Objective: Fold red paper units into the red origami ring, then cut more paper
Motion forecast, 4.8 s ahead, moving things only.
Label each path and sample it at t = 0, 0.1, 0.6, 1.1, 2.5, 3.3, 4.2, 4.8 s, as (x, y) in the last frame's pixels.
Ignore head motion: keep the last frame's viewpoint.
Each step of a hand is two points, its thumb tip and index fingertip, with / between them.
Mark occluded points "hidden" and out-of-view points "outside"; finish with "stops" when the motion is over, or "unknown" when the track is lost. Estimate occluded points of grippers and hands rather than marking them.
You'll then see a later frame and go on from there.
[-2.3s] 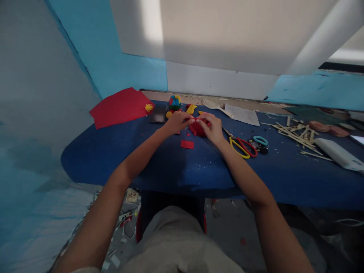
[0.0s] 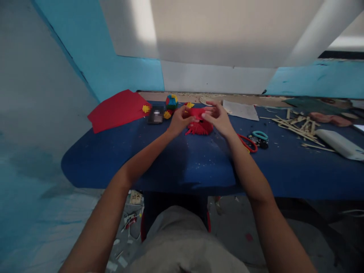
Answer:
small red paper rectangle: (197, 114) (195, 111) (196, 115) (198, 115) (193, 119) (195, 121) (197, 118) (193, 116)
left hand: (193, 117)/(194, 114) (191, 114)/(192, 110) (196, 124)/(196, 112) (197, 119)/(197, 119) (194, 115)/(193, 115) (193, 123)/(194, 123) (194, 117)/(195, 121) (190, 114)/(190, 120)
right hand: (201, 114)/(205, 102) (195, 122)/(199, 104) (198, 117)/(197, 120) (200, 113)/(200, 114) (196, 121)/(193, 121) (195, 121)/(196, 122) (198, 115)/(199, 118) (194, 122)/(192, 115)

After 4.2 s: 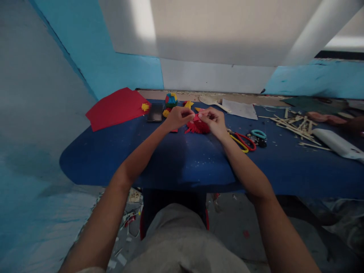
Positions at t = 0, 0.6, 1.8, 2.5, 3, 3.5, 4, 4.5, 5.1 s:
small red paper rectangle: (196, 117) (193, 114) (192, 118) (190, 118) (191, 120) (190, 123) (193, 113) (196, 114) (197, 113)
left hand: (194, 116)/(194, 119) (190, 113)/(189, 118) (188, 118)/(188, 122) (189, 115)/(190, 119) (188, 119)/(189, 122) (187, 125)/(187, 129) (192, 111)/(192, 115) (192, 116)/(193, 119) (194, 116)/(193, 120)
right hand: (197, 114)/(199, 117) (193, 120)/(192, 113) (196, 119)/(192, 118) (198, 120)/(190, 121) (193, 119)/(193, 114) (195, 124)/(188, 120) (197, 114)/(195, 115) (198, 112)/(199, 115) (196, 114)/(197, 113)

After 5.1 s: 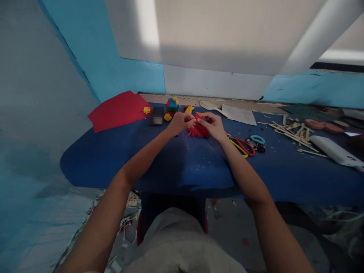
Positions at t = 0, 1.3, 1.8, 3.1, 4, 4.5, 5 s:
small red paper rectangle: (197, 118) (197, 122) (196, 123) (190, 119) (199, 118) (196, 123) (194, 123)
left hand: (195, 120)/(194, 124) (194, 124)/(196, 125) (192, 124)/(195, 127) (189, 115)/(190, 120) (197, 120)/(197, 122) (194, 121)/(194, 123) (194, 124)/(192, 125)
right hand: (197, 119)/(198, 117) (199, 121)/(198, 122) (198, 123)/(193, 124) (194, 124)/(188, 118) (202, 115)/(201, 114) (196, 121)/(198, 116) (195, 122)/(198, 117)

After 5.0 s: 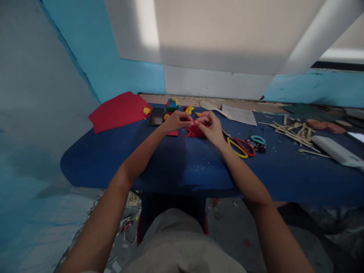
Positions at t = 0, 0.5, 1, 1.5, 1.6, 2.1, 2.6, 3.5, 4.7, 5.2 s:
left hand: (194, 124)/(192, 125) (190, 122)/(191, 126) (190, 119)/(191, 125) (197, 119)/(193, 125) (197, 116)/(194, 126) (195, 119)/(196, 121) (195, 122)/(195, 126) (192, 122)/(194, 121) (189, 125)/(189, 125) (174, 131)/(172, 131)
right hand: (195, 122)/(198, 118) (195, 122)/(195, 124) (195, 124)/(190, 123) (197, 122)/(193, 122) (199, 120)/(195, 120) (200, 118)/(197, 118) (199, 124)/(195, 124) (198, 124)/(197, 119) (193, 126)/(195, 125) (195, 126)/(193, 126)

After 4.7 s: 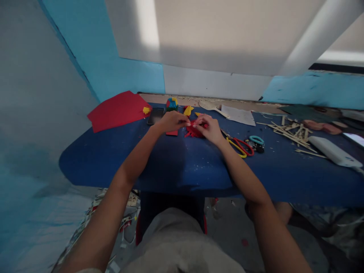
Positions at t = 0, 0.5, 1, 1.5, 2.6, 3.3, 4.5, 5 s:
small red paper rectangle: (172, 133) (171, 130) (190, 122) (193, 120) (197, 119) (192, 121) (197, 117) (197, 118)
left hand: (188, 125)/(189, 125) (174, 130)/(171, 130) (191, 125)/(188, 128) (193, 123)/(193, 117) (194, 122)/(191, 127) (194, 119)/(195, 124) (194, 115)/(196, 116) (195, 119)/(195, 121)
right hand: (193, 126)/(194, 125) (195, 126)/(192, 126) (195, 122)/(192, 125) (194, 122)/(193, 121) (197, 116)/(199, 116) (196, 123)/(193, 123) (199, 117)/(199, 113) (202, 118)/(198, 119)

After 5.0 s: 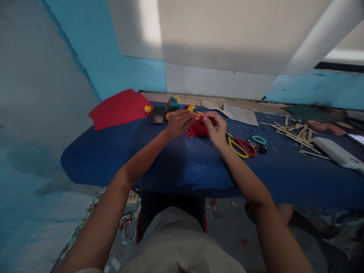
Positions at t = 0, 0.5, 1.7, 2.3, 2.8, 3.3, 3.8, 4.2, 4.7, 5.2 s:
small red paper rectangle: (200, 117) (197, 115) (196, 121) (194, 119) (195, 121) (195, 127) (195, 120) stops
left hand: (198, 118)/(197, 120) (195, 113)/(193, 117) (192, 121)/(193, 123) (191, 116)/(193, 119) (194, 118)/(193, 122) (191, 127)/(190, 130) (193, 121)/(193, 124) (192, 125)/(194, 128) (195, 121)/(195, 124) (196, 120)/(195, 124)
right hand: (205, 117)/(200, 118) (198, 120)/(198, 112) (197, 122)/(196, 121) (199, 123)/(193, 121) (198, 120)/(198, 115) (195, 124)/(196, 116) (197, 120)/(197, 121) (199, 119)/(199, 121) (198, 119)/(201, 118) (197, 120)/(205, 118)

